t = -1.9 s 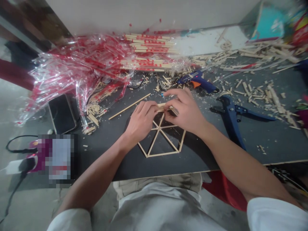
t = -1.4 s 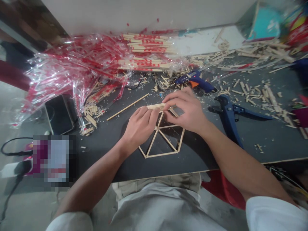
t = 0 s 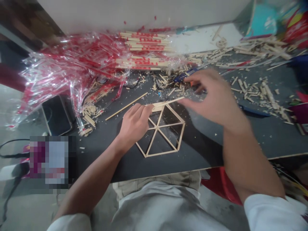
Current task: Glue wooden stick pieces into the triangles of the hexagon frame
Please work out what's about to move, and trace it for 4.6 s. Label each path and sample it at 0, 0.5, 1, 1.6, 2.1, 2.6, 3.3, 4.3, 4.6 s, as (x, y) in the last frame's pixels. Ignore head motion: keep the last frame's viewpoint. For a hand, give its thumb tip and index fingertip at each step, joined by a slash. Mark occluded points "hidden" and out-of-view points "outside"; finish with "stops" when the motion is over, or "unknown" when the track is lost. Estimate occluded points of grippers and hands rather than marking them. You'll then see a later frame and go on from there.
blue cutting pliers: (250, 112) (250, 112) (230, 119) (234, 118) (229, 117) (177, 101) (169, 100) (167, 103) (169, 101)
thin wooden stick: (165, 103) (164, 102) (161, 102) (167, 85) (152, 86) (153, 86) (154, 89) stops
left hand: (144, 112)/(154, 110) (140, 113)/(152, 110) (139, 114)/(151, 109) (147, 93)/(152, 94) (140, 96)/(143, 98) (146, 96)/(148, 103) (153, 97)/(153, 104) stops
right hand: (180, 99)/(185, 81) (226, 126)/(248, 109) (216, 130)/(223, 114) (168, 138)/(172, 116) (229, 125)/(239, 114) (170, 107)/(177, 111) (169, 113)/(167, 112) (170, 117)/(163, 107) (169, 117)/(166, 110)

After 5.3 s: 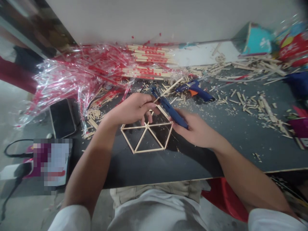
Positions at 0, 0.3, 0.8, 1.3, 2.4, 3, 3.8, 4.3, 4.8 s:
hexagonal wooden stick frame: (147, 127) (147, 127) (147, 127) (147, 127) (147, 127) (147, 127) (153, 131) (156, 132) (156, 132)
blue cutting pliers: (170, 110) (168, 112) (171, 110) (171, 110) (169, 116) (172, 111) (184, 120) stops
thin wooden stick: (156, 99) (156, 100) (157, 100) (157, 100) (156, 106) (135, 107) (139, 113) (143, 108) (145, 106)
left hand: (158, 106)/(156, 113) (155, 106)/(156, 113) (156, 107)/(156, 112) (155, 105)/(156, 113) (152, 115)/(151, 122) (142, 111)/(140, 113) (143, 116)/(142, 118) (140, 109)/(141, 113) (142, 107)/(142, 111)
right hand: (170, 126)/(165, 115) (170, 127)/(166, 108) (172, 126)/(167, 118) (171, 122)/(172, 123) (167, 124)/(180, 135) (171, 118)/(182, 121) (200, 66)/(195, 66) (174, 61)/(181, 66) (176, 54)/(178, 62)

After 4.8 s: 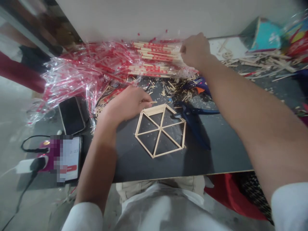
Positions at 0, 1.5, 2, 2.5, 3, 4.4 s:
blue cutting pliers: (191, 117) (191, 117) (193, 117) (212, 118) (216, 127) (216, 127)
thin wooden stick: (152, 103) (143, 106) (144, 104) (146, 108) (146, 112) (162, 95)
left hand: (150, 104)/(149, 108) (145, 112)/(140, 113) (148, 108)/(142, 108) (149, 115)/(143, 114) (147, 116)/(140, 118) (162, 101)/(160, 99)
right hand: (183, 51)/(184, 59) (215, 142)/(196, 140) (184, 124)/(195, 116) (204, 119)/(213, 116) (193, 94)/(199, 86) (188, 98)/(195, 93)

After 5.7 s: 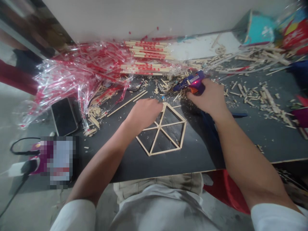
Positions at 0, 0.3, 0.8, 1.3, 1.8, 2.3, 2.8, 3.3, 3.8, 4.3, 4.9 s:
hexagonal wooden stick frame: (159, 127) (159, 127) (159, 127) (159, 127) (158, 128) (152, 135) (151, 134) (158, 129) stops
thin wooden stick: hidden hidden (161, 108) (158, 109) (155, 110) (153, 116) (155, 115) (157, 113) hidden hidden hidden
short wooden stick piece: hidden hidden hidden hidden hidden hidden hidden (167, 101) (160, 107) (160, 107) (160, 113)
left hand: (153, 110)/(155, 113) (154, 111)/(155, 113) (156, 109)/(154, 111) (153, 110)/(152, 104) (150, 111)/(153, 103) (146, 118)/(151, 111) (148, 117)/(154, 111) (155, 108)/(155, 106) (156, 112)/(153, 115) (155, 111)/(153, 113) (153, 113)/(153, 115)
right hand: (188, 94)/(194, 90) (188, 95)/(196, 92) (189, 94)/(196, 91) (188, 93)/(196, 88) (181, 97)/(179, 96) (160, 114)/(160, 115) (165, 110)/(164, 111) (175, 102)/(174, 102) (162, 114)/(163, 114) (163, 114)/(162, 115) (163, 112)/(162, 114)

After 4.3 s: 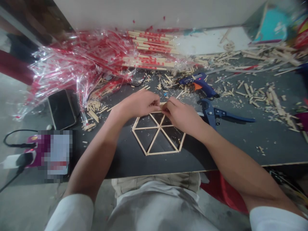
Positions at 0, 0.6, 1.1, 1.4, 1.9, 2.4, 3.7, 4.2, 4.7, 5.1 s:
blue glue gun with orange trigger: (199, 81) (199, 81) (199, 81) (199, 81) (198, 80) (202, 71) (192, 76) (191, 76) (191, 77) (195, 73)
short wooden stick piece: (162, 104) (163, 110) (164, 108) (165, 104) (160, 90) (152, 88) (158, 94) (158, 95) (158, 94) (156, 92)
left hand: (157, 107)/(155, 110) (155, 109)/(154, 111) (154, 108)/(154, 112) (155, 109)/(154, 113) (159, 98)/(158, 94) (158, 91)/(151, 87) (163, 99)/(154, 97) (162, 99)/(155, 97) (162, 99)/(156, 97) (161, 95)/(155, 94)
right hand: (165, 111)/(164, 112) (165, 109)/(164, 111) (166, 108)/(166, 109) (168, 104)/(169, 105) (190, 89)/(198, 84) (193, 85)/(204, 77) (186, 90)/(189, 89) (185, 90)/(189, 90) (185, 90)/(189, 90) (183, 89)/(192, 85)

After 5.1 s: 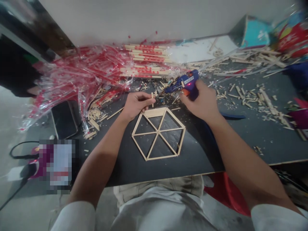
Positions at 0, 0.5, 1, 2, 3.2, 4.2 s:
short wooden stick piece: (153, 99) (151, 98) (149, 96) (148, 94) (152, 99) (152, 105)
left hand: (158, 102)/(152, 101) (157, 98)/(149, 99) (155, 95)/(146, 98) (153, 93)/(146, 97) (156, 99)/(148, 100) (158, 111)/(153, 106)
right hand: (178, 95)/(186, 91) (178, 97)/(186, 90) (181, 97)/(186, 95) (180, 96)/(184, 94) (182, 97)/(190, 88) (154, 107)/(156, 106)

